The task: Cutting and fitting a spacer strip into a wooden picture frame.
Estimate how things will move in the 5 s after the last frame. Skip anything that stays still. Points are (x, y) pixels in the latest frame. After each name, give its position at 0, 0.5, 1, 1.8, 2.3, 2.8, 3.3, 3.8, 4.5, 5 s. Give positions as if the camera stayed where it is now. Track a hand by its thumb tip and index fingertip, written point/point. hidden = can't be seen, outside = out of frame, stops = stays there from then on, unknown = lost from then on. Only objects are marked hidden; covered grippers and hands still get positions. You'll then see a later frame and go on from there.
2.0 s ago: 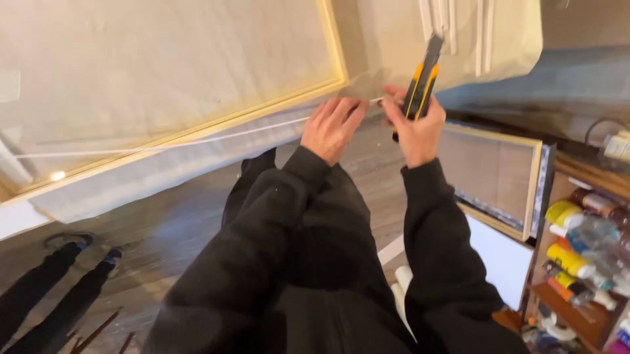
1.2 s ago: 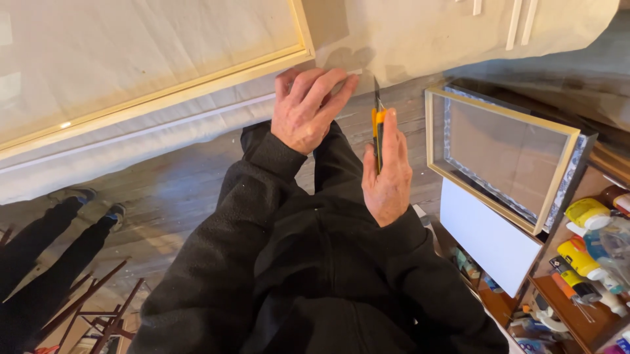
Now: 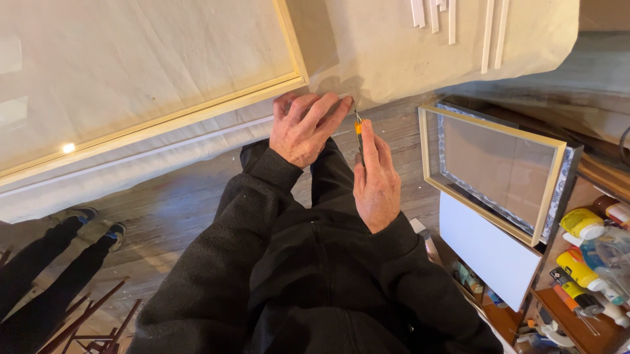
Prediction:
long white spacer strip: (167, 148) (165, 149) (149, 156) (155, 152) (158, 151) (154, 159) (157, 162) (169, 218) outside outside
yellow and black utility knife: (359, 136) (360, 135) (357, 134) (359, 133) (359, 132) (358, 139) (371, 95) (380, 139) outside outside
left hand: (324, 115)/(351, 98) (325, 115)/(350, 99) (321, 115)/(343, 101) (325, 117)/(345, 103) (326, 116)/(346, 100) (325, 105)/(329, 98) (315, 112)/(312, 113) (332, 217)/(335, 200) outside outside
right hand: (359, 155)/(365, 123) (358, 154)/(366, 122) (357, 157)/(364, 123) (358, 158)/(365, 122) (358, 157)/(365, 122) (348, 157)/(369, 118) (350, 108)/(373, 94) (358, 166)/(374, 151) outside outside

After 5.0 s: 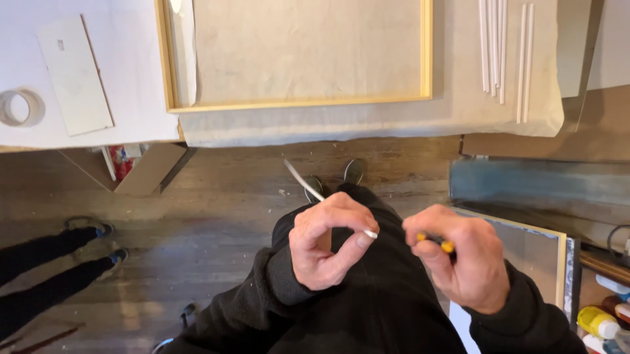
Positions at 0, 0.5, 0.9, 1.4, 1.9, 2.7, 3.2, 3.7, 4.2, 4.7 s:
long white spacer strip: (313, 192) (322, 182) (331, 185) (335, 188) (336, 194) (304, 207) (310, 213) (309, 185) (310, 93) (307, 102)
yellow and black utility knife: (438, 244) (452, 229) (464, 216) (481, 198) (481, 201) (480, 202) (459, 243) (431, 194) (420, 174) (416, 146)
left hand: (372, 236)/(369, 229) (381, 241)/(382, 234) (403, 246)/(403, 241) (414, 255)/(412, 253) (418, 264)/(416, 259) (421, 270)/(424, 263) (425, 274)/(430, 262) (433, 233)/(438, 221) (391, 109)/(393, 110) (395, 118)/(397, 116)
right hand: (412, 242)/(421, 223) (386, 235)/(403, 229) (397, 249)/(417, 232) (402, 248)/(425, 240) (407, 253)/(428, 246) (409, 259)/(430, 250) (417, 273)/(424, 251) (416, 225)/(422, 219) (415, 176)/(417, 164) (411, 152)/(420, 126)

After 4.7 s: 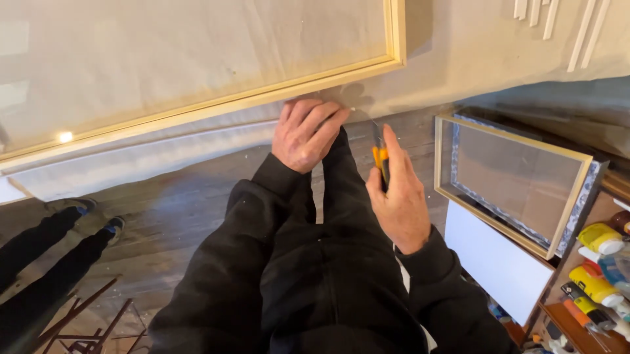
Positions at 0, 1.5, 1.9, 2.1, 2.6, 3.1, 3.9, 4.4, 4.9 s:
long white spacer strip: (177, 135) (197, 131) (198, 131) (198, 132) (193, 133) stops
yellow and black utility knife: (381, 160) (360, 147) (360, 148) (361, 148) (359, 146) (359, 151) (361, 144) stops
right hand: (375, 168)/(386, 125) (354, 151)/(356, 123) (353, 151)/(357, 123) (354, 149)/(358, 122) (355, 151)/(356, 121) (354, 156)/(357, 128) (352, 149)/(361, 121) stops

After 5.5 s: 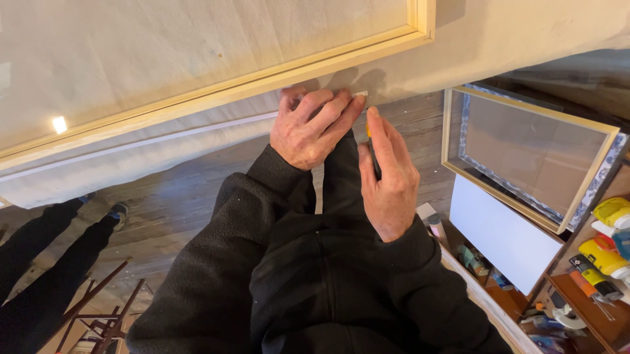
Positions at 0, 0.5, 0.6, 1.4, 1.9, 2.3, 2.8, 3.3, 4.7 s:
long white spacer strip: (177, 134) (170, 138) (165, 139) (161, 152) (132, 169) (147, 205) (47, 321) outside hidden
yellow and black utility knife: (370, 140) (385, 113) (392, 109) (367, 143) (311, 121) (353, 196) (384, 228) outside outside
left hand: (349, 114)/(362, 99) (348, 110)/(356, 102) (346, 113)/(356, 103) (265, 161)/(267, 156) (209, 158)/(218, 138) (152, 163)/(165, 136) outside outside outside
right hand: (362, 143)/(367, 111) (362, 101)/(378, 87) (363, 99)/(384, 82) (345, 135)/(351, 128) (308, 121)/(306, 113) (345, 187)/(332, 185) (357, 226)/(357, 214) outside outside

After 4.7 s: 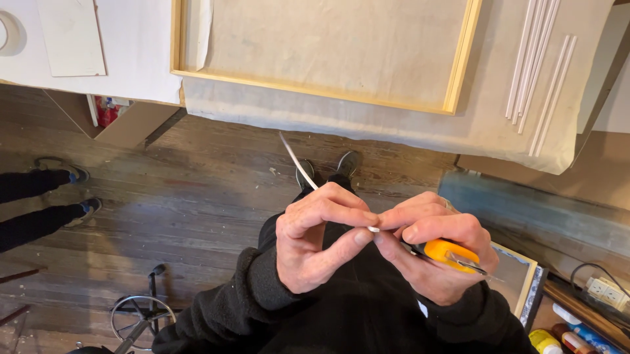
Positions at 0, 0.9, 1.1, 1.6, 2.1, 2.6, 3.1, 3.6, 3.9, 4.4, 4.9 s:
long white spacer strip: (311, 183) (318, 189) (319, 190) (323, 191) (316, 194) (298, 200) (297, 203) (309, 197) (339, 145) (353, 90) (353, 95)
yellow and black utility knife: (448, 254) (425, 254) (422, 256) (423, 258) (425, 261) (429, 261) hidden hidden hidden (427, 176) (442, 154)
left hand: (372, 237)/(371, 225) (376, 269)/(377, 255) (378, 274)/(378, 261) (380, 277)/(381, 267) (386, 285)/(386, 272) (394, 286)/(396, 276) (403, 283)/(403, 271) (408, 268)/(417, 250) (412, 201)/(424, 190) (422, 122)/(423, 124) (424, 129)/(425, 131)
right hand: (376, 234)/(417, 234) (372, 253)/(392, 245) (381, 249)/(393, 248) (376, 259)/(396, 254) (379, 264)/(398, 259) (382, 266)/(402, 261) (384, 268)/(409, 263) (406, 261)/(417, 246) (438, 208)/(443, 213) (423, 173)/(425, 170) (425, 143)/(434, 139)

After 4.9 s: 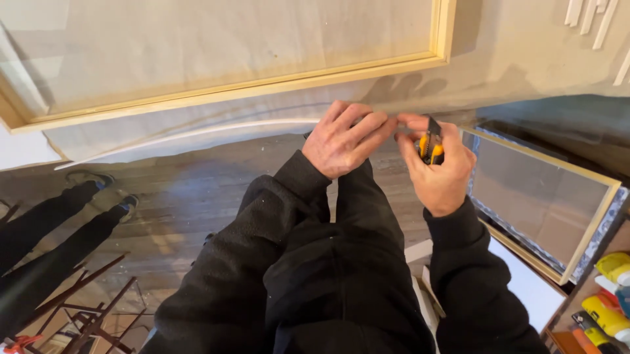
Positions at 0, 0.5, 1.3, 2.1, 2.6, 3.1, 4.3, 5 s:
long white spacer strip: (231, 125) (226, 153) (207, 130) (259, 115) (252, 119) (250, 120) (251, 118) (242, 119)
yellow and black utility knife: (431, 146) (434, 142) (421, 122) (416, 153) (410, 142) (404, 138) stops
left hand: (386, 124)/(392, 122) (302, 146)/(311, 121) (365, 128)/(373, 119) (389, 105)/(394, 104) (384, 116)/(393, 108) stops
right hand: (402, 130)/(414, 123) (396, 125)/(416, 130) (393, 105)/(404, 110) (407, 152)/(409, 139) (396, 140)/(405, 122) (391, 139)/(402, 119) (396, 133)/(397, 123) (391, 132)/(395, 120)

